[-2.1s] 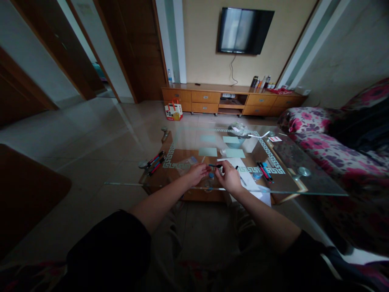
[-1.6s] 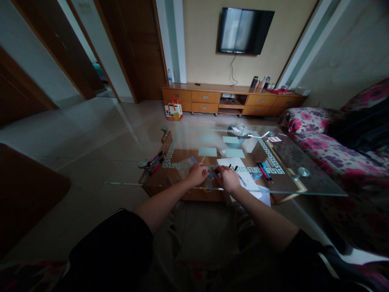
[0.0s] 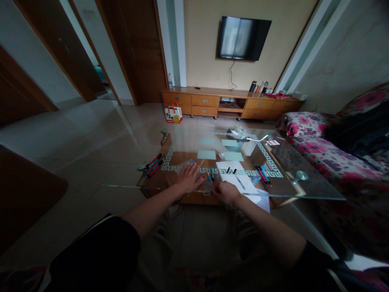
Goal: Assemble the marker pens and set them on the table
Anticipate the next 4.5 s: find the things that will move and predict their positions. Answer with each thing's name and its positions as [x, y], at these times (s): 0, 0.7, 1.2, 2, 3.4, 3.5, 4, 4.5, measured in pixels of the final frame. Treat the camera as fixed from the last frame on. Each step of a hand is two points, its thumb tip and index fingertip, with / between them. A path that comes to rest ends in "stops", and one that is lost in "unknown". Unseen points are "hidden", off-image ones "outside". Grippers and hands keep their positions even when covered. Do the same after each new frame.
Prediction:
blue and black marker barrel: [216, 183] [216, 184] [216, 184] [213, 182] [212, 182] [212, 182] [215, 174] [217, 172]
left hand: [202, 179]/[199, 167] [202, 179]/[200, 167] [203, 179]/[202, 168] [207, 181]/[210, 179] [207, 176]/[206, 178] [206, 174]/[207, 176] [203, 166]/[204, 167] [203, 166]/[205, 167]
right hand: [212, 191]/[218, 194] [213, 191]/[219, 194] [213, 191]/[219, 194] [213, 187]/[214, 176] [214, 186]/[216, 187] [214, 185]/[216, 186] [214, 175]/[215, 174] [214, 175]/[217, 176]

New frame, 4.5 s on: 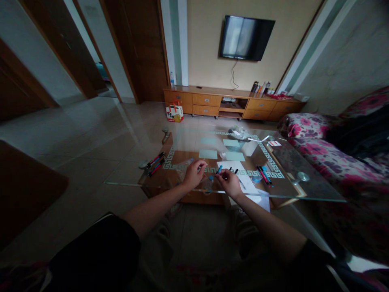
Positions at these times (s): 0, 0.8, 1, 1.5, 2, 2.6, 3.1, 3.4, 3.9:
blue and black marker barrel: [219, 172] [212, 175] [212, 175] [213, 175] [212, 172] [210, 170] stops
left hand: [205, 166]/[207, 167] [210, 168]/[211, 167] [211, 169]/[213, 169] [210, 169]/[214, 167] [212, 172]/[212, 173] stops
right hand: [216, 175]/[218, 175] [213, 182]/[212, 180] [213, 182]/[212, 180] [214, 180]/[212, 178] [216, 180]/[214, 175] [224, 178]/[223, 176] [225, 178]/[223, 178] [225, 177]/[225, 178] [225, 181]/[226, 182]

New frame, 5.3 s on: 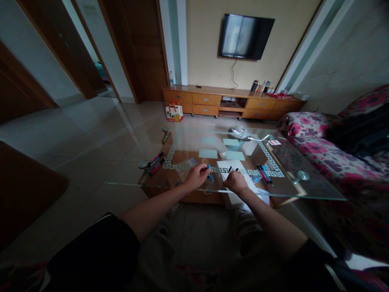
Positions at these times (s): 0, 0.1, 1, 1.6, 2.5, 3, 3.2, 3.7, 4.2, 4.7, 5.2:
blue and black marker barrel: [209, 169] [209, 169] [211, 176] [213, 181] stops
left hand: [211, 170]/[210, 172] [211, 170]/[210, 172] [214, 173]/[212, 175] [217, 180]/[214, 182] [218, 182]/[216, 184] [219, 182]/[215, 184] [218, 182]/[214, 184] [218, 181]/[215, 183] [218, 184]/[215, 180] [217, 185]/[218, 172] [217, 184]/[218, 171]

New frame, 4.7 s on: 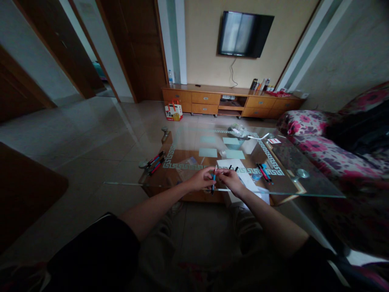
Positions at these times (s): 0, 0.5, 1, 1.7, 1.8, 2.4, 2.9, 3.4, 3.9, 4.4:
right hand: [216, 173]/[214, 174] [216, 173]/[214, 175] [219, 170]/[218, 169] [233, 168]/[231, 162] [231, 170]/[230, 163] [227, 172]/[227, 169] [224, 167]/[223, 164] [220, 167]/[222, 164] [220, 167]/[220, 166] [219, 168]/[219, 167]

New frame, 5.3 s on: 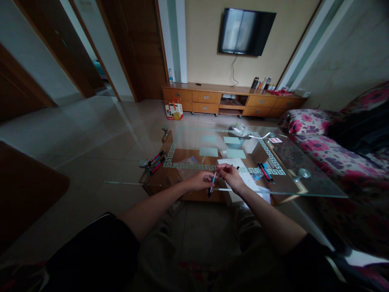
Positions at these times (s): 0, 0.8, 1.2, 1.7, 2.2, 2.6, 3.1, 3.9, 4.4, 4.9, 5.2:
blue and black marker barrel: [212, 184] [212, 183] [211, 182] [211, 182] [211, 181] [211, 181] [210, 181] [209, 183] [209, 181] [208, 170] [208, 171]
black marker tip section: [231, 167] [231, 167] [231, 167] hidden hidden hidden [224, 164] [222, 166] [220, 168] [217, 170] [216, 170]
left hand: [216, 186]/[218, 179] [216, 185]/[218, 178] [216, 183]/[217, 177] [216, 181]/[216, 176] [216, 182]/[216, 176] [216, 181]/[216, 176] [215, 182]/[217, 177] [214, 185]/[218, 178] [214, 182]/[217, 175] [212, 173]/[213, 171] [211, 174]/[213, 172]
right hand: [217, 169]/[218, 168] [219, 167]/[220, 163] [242, 160]/[239, 158] [232, 167]/[231, 162] [225, 172]/[227, 162] [227, 170]/[228, 161] [227, 164]/[228, 160] [225, 164]/[225, 160] [223, 166]/[223, 163] [220, 169]/[220, 168] [219, 172]/[220, 169]

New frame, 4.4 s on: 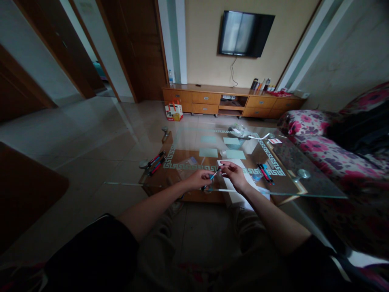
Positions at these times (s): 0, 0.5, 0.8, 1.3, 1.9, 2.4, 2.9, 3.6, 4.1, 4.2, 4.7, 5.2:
blue and black marker barrel: [208, 182] [208, 171] [207, 172] [207, 174] [207, 174] [207, 175] [207, 175] [207, 176] [208, 175] [208, 176] [208, 172] [208, 172]
black marker tip section: [219, 169] [216, 170] [216, 171] [216, 173] [217, 174] [216, 175] [216, 175] [216, 176] [216, 172] [216, 173] [215, 169] [215, 169]
left hand: [214, 183]/[217, 176] [211, 174]/[212, 172] [211, 174]/[213, 173] [210, 176]/[212, 175] stops
right hand: [222, 167]/[222, 164] [220, 170]/[220, 168] [219, 172]/[219, 169] [218, 174]/[218, 176] [217, 176]/[218, 175] [217, 174]/[218, 178] [216, 174]/[217, 178] [216, 176]/[217, 180] [217, 175]/[215, 173] [217, 176]/[215, 174] [229, 171]/[229, 162] [238, 171]/[238, 164]

